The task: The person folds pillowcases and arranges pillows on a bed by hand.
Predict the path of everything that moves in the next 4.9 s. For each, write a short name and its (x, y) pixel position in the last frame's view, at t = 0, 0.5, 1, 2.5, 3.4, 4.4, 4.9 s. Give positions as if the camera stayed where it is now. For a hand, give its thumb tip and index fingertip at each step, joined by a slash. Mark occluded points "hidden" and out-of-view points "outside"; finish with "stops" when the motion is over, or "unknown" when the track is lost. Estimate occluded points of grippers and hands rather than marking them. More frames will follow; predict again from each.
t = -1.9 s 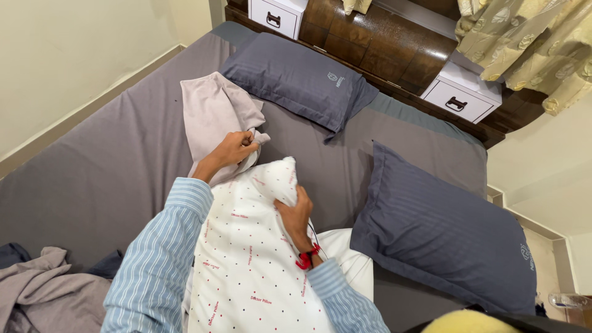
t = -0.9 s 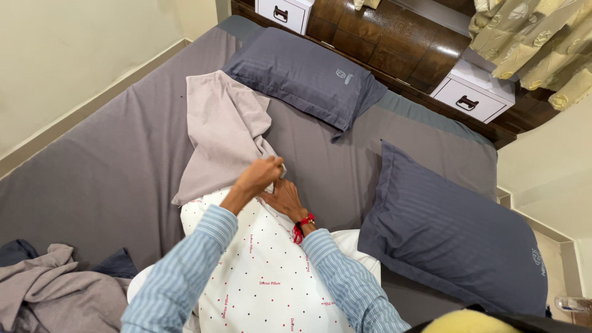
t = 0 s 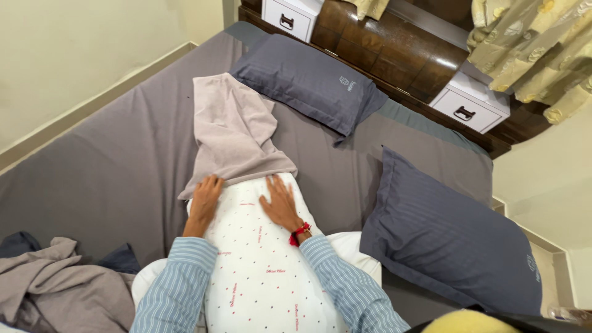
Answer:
pale mauve pillowcase: (233, 135) (233, 130) (233, 124) (234, 135) (235, 137) (240, 135) (246, 140)
white dotted pillow: (262, 254) (259, 254) (264, 245) (269, 257) (269, 261) (275, 246) (272, 249)
left hand: (213, 192)/(220, 179) (197, 190)/(189, 184) (214, 175)/(204, 171) (210, 195)/(202, 186) (215, 200)/(216, 194) (296, 168)/(300, 166) (292, 189)/(300, 184)
right hand: (261, 198)/(269, 177) (223, 207)/(236, 185) (207, 216)/(221, 180) (217, 211)/(216, 193) (231, 234)/(228, 210) (293, 187)/(292, 176) (296, 191)/(292, 185)

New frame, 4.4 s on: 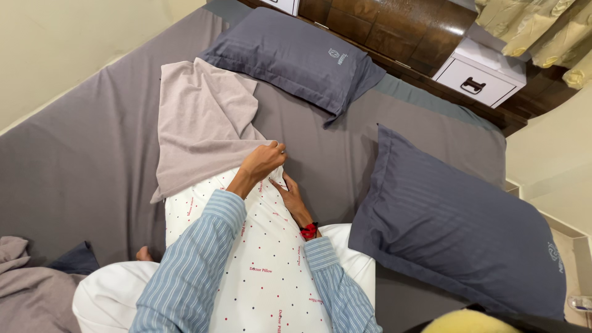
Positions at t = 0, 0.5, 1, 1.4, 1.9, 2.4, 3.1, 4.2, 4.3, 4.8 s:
pale mauve pillowcase: (208, 126) (213, 131) (210, 133) (209, 127) (211, 127) (222, 119) (215, 126) (214, 134) (213, 135) (217, 138)
white dotted pillow: (252, 245) (252, 248) (247, 251) (244, 248) (246, 250) (247, 238) (247, 248) (251, 255) stops
left hand: (274, 159)/(278, 157) (269, 183)/(277, 177) (212, 189)/(216, 177) (185, 196)/(161, 186) (185, 189)/(171, 185) (176, 177)/(162, 168) (185, 187)/(184, 172) (181, 192)/(163, 181) (181, 196)/(162, 183) (187, 204)/(172, 195)
right hand: (270, 181)/(270, 169) (275, 184)/(272, 178) (280, 184)/(285, 175) (274, 170)/(278, 157) (282, 165)/(287, 156) (296, 158)/(295, 138) (273, 175)/(273, 153) (196, 224)/(188, 192) (197, 222)/(189, 194) (197, 228)/(195, 206)

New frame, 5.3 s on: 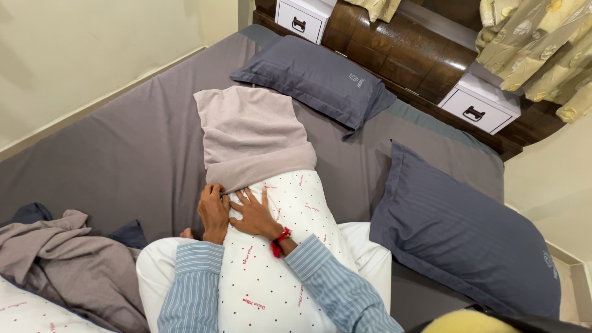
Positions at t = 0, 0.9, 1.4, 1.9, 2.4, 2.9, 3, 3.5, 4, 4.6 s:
white dotted pillow: (278, 242) (281, 243) (278, 242) (280, 242) (285, 234) (283, 235) (285, 233) (286, 232) (286, 234) (282, 246)
left hand: (226, 196)/(223, 191) (260, 184)/(258, 177) (264, 186)/(262, 184) (274, 178)/(276, 167) (308, 170)/(314, 164) (308, 172)/(317, 162) (310, 172)/(318, 163) (317, 179)/(318, 178) (294, 169)/(296, 163) (237, 192)/(232, 182)
right hand: (231, 221)/(229, 201) (243, 226)/(246, 209) (268, 210)/(270, 187) (318, 180)/(318, 185) (309, 183)/(307, 177) (306, 188)/(306, 177) (306, 188)/(309, 173) (305, 189)/(305, 183) (311, 182)/(309, 179) (311, 184)/(310, 169)

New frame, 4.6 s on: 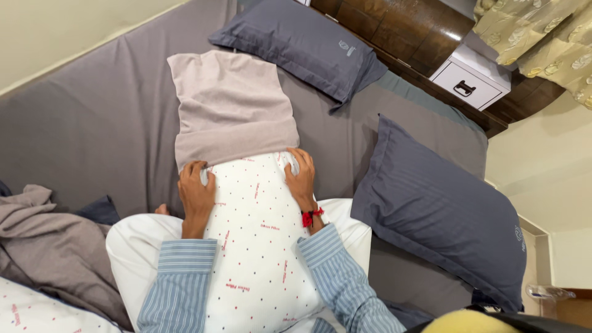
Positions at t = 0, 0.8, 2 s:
left hand: (211, 171)/(205, 161) (221, 173)/(217, 168) (209, 159)/(205, 152)
right hand: (289, 164)/(288, 149) (289, 149)/(286, 136) (306, 159)/(308, 146)

